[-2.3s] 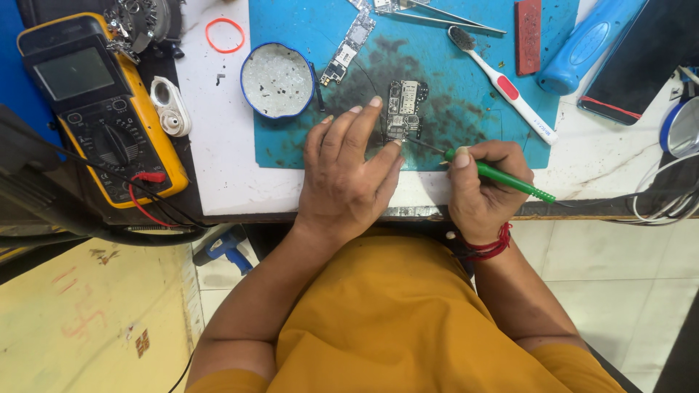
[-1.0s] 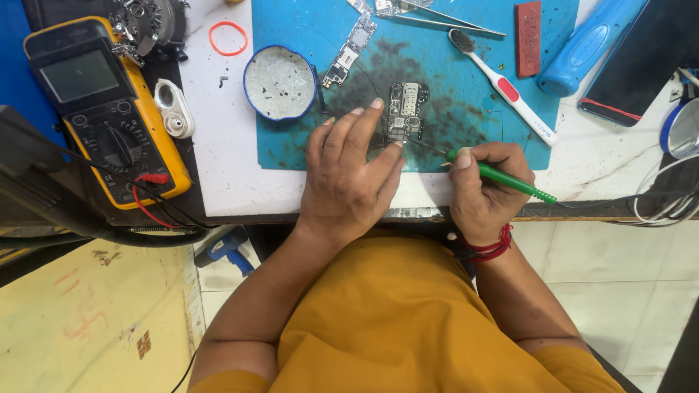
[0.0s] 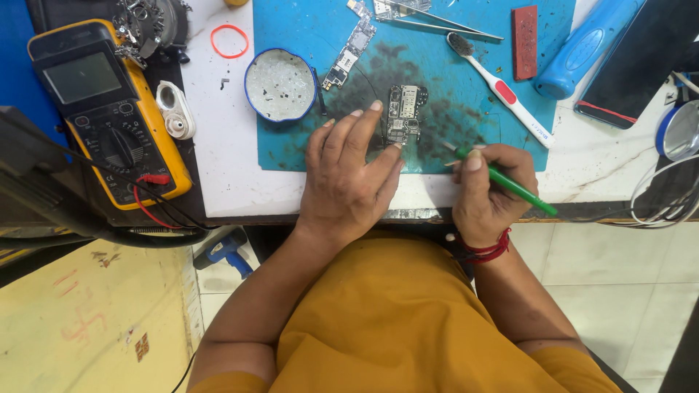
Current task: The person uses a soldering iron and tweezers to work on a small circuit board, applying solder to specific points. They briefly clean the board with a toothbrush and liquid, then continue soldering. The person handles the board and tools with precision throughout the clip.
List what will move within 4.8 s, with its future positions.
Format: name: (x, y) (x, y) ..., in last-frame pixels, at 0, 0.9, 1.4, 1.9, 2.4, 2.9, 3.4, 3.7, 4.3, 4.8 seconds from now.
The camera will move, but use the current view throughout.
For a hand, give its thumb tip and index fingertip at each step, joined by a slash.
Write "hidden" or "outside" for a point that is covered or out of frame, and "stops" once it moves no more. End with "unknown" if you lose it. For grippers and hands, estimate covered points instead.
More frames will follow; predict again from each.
green soldering iron: (494, 176) (480, 177) (480, 177) (478, 178) (477, 179) (478, 179) (480, 177) (477, 179) (476, 180) (501, 173)
right hand: (474, 153)/(478, 153) (456, 162)/(466, 160) (454, 162)/(465, 160) (453, 161)/(464, 161) (452, 163)/(463, 161) (452, 162)/(464, 162) (457, 162)/(465, 162) (455, 162)/(463, 163) (454, 162)/(461, 163) (480, 156)/(486, 152)

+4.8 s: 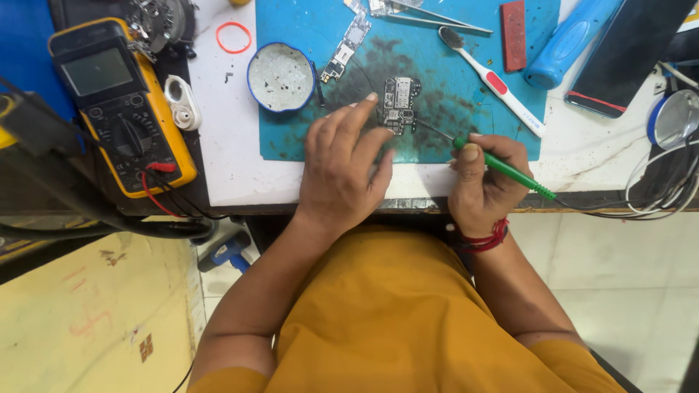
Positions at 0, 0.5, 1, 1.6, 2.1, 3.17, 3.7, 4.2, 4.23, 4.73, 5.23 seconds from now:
green soldering iron: (489, 160) (514, 169) (483, 159) (475, 160) (475, 160) (484, 156) (480, 164) (470, 181) (468, 181) (458, 178) (455, 179)
small black circuit board: (401, 106) (407, 115) (392, 114) (390, 116) (389, 116) (396, 121) (387, 132) (385, 122) stops
left hand: (389, 156)/(387, 131) (398, 139)/(407, 84) (400, 145)/(399, 122) (396, 143)/(399, 126) (398, 144)/(399, 127) (406, 140)/(385, 95) (390, 147)/(384, 99) (379, 158)/(376, 134) (378, 160)/(374, 141) (389, 167)/(383, 150) (387, 166)/(382, 149)
right hand: (469, 145)/(475, 141) (487, 149)/(492, 150) (464, 143)/(471, 141) (457, 142)/(464, 145) (458, 141)/(464, 143) (470, 146)/(480, 138) (467, 151)/(476, 141) (448, 166)/(457, 157) (446, 167)/(455, 159) (437, 167)/(443, 161) (432, 165)/(440, 161)

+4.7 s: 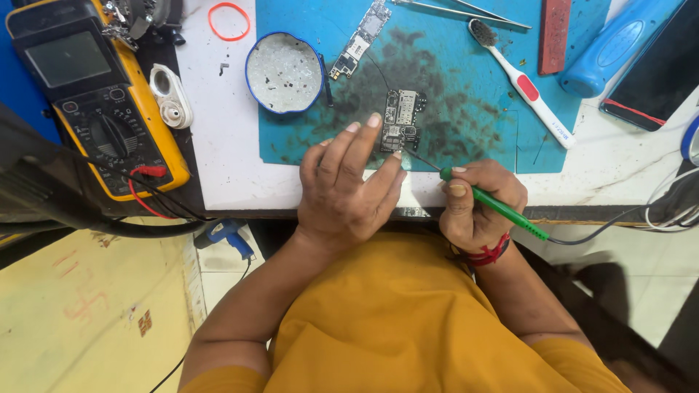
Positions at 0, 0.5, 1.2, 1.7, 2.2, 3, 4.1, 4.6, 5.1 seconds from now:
green soldering iron: (477, 193) (473, 193) (472, 194) (472, 194) (473, 193) (471, 194) (499, 185) (477, 198) (473, 198)
small black circuit board: (403, 120) (403, 120) (403, 120) (403, 120) (403, 120) (403, 120) (422, 123) (414, 127) (414, 127)
left hand: (401, 173)/(395, 155) (398, 172)/(394, 154) (395, 170)/(394, 156) (395, 171)/(393, 155) (394, 170)/(393, 156) (394, 170)/(394, 156) (408, 159)/(409, 128) (404, 174)/(399, 155) (401, 171)/(398, 157)
right hand: (454, 180)/(462, 172) (449, 177)/(458, 171) (448, 178)/(458, 172) (446, 178)/(458, 172) (448, 177)/(458, 172) (446, 177)/(458, 172) (481, 178)/(494, 161) (451, 179)/(463, 172) (445, 178)/(460, 173)

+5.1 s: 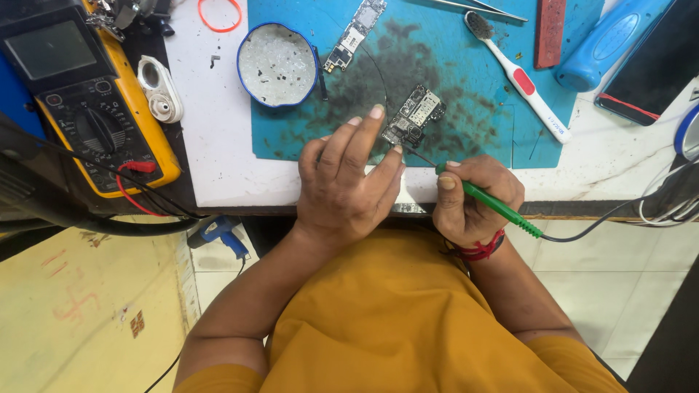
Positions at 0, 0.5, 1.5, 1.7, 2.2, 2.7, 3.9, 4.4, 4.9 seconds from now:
green soldering iron: (471, 190) (470, 188) (538, 24) (531, 14) (551, 171) (507, 168) (483, 159) (462, 167) (466, 185)
metal tweezers: (471, 7) (471, 7) (471, 7) outside (458, 161) (215, 99) (224, 93) (338, 134) (347, 138)
left hand: (398, 164)/(395, 150) (397, 164)/(396, 150) (399, 166)/(390, 156) (397, 166)/(386, 158) (389, 162)/(406, 129) (268, 88)/(253, 67) (269, 80)/(259, 66) (373, 135)/(374, 123) (379, 137)/(378, 128)
right hand: (442, 171)/(457, 166) (444, 170)/(457, 166) (528, 50)/(526, 12) (527, 27)/(517, 8) (516, 151)/(522, 176) (482, 198)/(501, 156) (466, 190)/(476, 146) (449, 160)/(464, 149) (454, 167)/(463, 165)

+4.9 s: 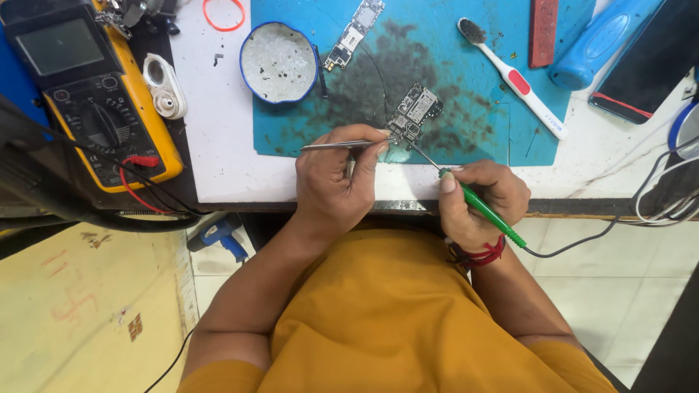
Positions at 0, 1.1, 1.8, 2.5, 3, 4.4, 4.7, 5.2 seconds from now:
right hand: (452, 174)/(461, 171) (442, 176)/(453, 177) (447, 175)/(464, 166) (447, 178)/(452, 173) (442, 174)/(447, 171) (438, 174)/(446, 172) stops

